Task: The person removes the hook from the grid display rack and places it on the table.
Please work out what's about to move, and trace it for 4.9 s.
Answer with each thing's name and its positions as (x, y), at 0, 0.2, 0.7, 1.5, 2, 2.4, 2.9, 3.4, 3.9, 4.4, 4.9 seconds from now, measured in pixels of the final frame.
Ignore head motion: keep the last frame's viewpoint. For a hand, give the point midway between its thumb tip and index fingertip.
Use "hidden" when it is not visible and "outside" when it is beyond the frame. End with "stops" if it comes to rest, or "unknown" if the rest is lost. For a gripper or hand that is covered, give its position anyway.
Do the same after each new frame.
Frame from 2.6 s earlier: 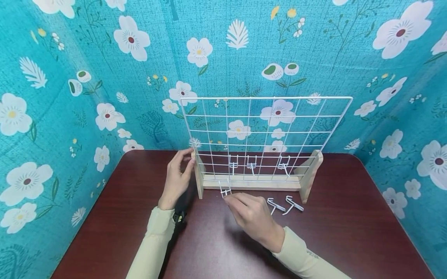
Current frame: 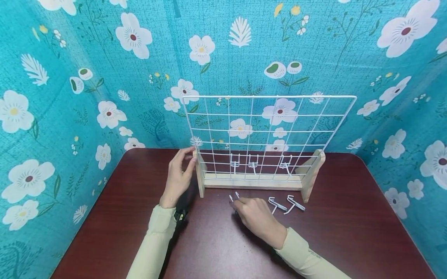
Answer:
white metal hook: (235, 198) (233, 199) (232, 199) (230, 203) (229, 204) (227, 205) (227, 205) (226, 206) (232, 209) stops
right hand: (238, 206) (238, 206) (236, 206) (235, 214) (236, 218) (233, 219) (234, 219) (230, 216) (232, 204) (237, 197) (245, 189)

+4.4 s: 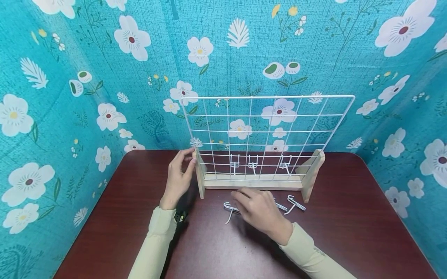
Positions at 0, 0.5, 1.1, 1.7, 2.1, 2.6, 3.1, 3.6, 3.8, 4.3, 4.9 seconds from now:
right hand: (237, 198) (245, 190) (259, 180) (272, 174) (280, 172) (287, 172) (289, 172) (291, 173) (291, 173) (295, 171) (298, 168)

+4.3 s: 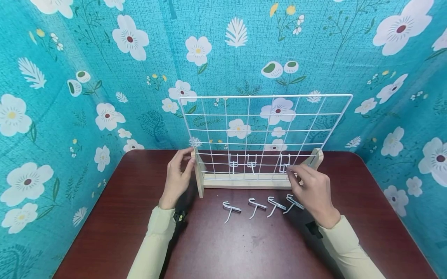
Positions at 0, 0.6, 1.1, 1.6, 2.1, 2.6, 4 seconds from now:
white metal hook: (285, 164) (289, 161) (292, 166) (295, 176) (299, 178) (302, 185) (306, 208)
right hand: (293, 170) (297, 167) (300, 174) (304, 185) (309, 187) (312, 192) (318, 215)

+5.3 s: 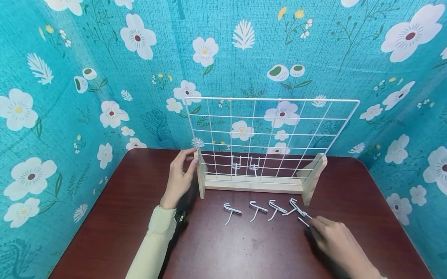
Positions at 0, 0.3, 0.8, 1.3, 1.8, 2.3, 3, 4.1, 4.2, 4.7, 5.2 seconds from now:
right hand: (314, 229) (313, 231) (315, 237) (311, 242) (308, 241) (307, 241) (308, 241) (282, 197) (281, 193) (273, 182) (263, 177)

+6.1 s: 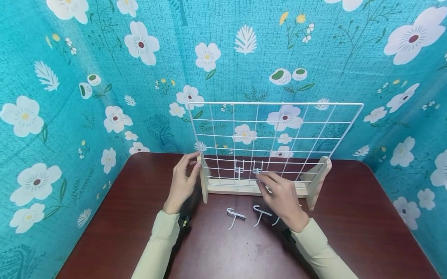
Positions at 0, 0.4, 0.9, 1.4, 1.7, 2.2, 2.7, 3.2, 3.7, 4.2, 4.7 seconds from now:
white metal hook: (258, 169) (257, 169) (258, 169) (259, 166) (261, 166) (263, 170) (269, 174) (277, 181) (285, 189) (288, 197) (291, 204)
right hand: (261, 179) (261, 179) (263, 177) (264, 174) (265, 174) (268, 179) (274, 183) (283, 192) (291, 200) (295, 208) (297, 215)

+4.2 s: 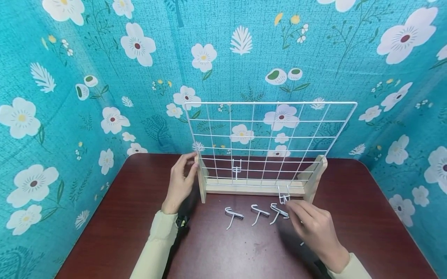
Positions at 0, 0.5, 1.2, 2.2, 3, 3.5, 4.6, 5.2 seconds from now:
white metal hook: (284, 195) (287, 202) (286, 212) (285, 219) (281, 222) (280, 223) (281, 224) hidden
right hand: (292, 206) (293, 213) (294, 221) (293, 230) (291, 232) (288, 239) (287, 241) (275, 232)

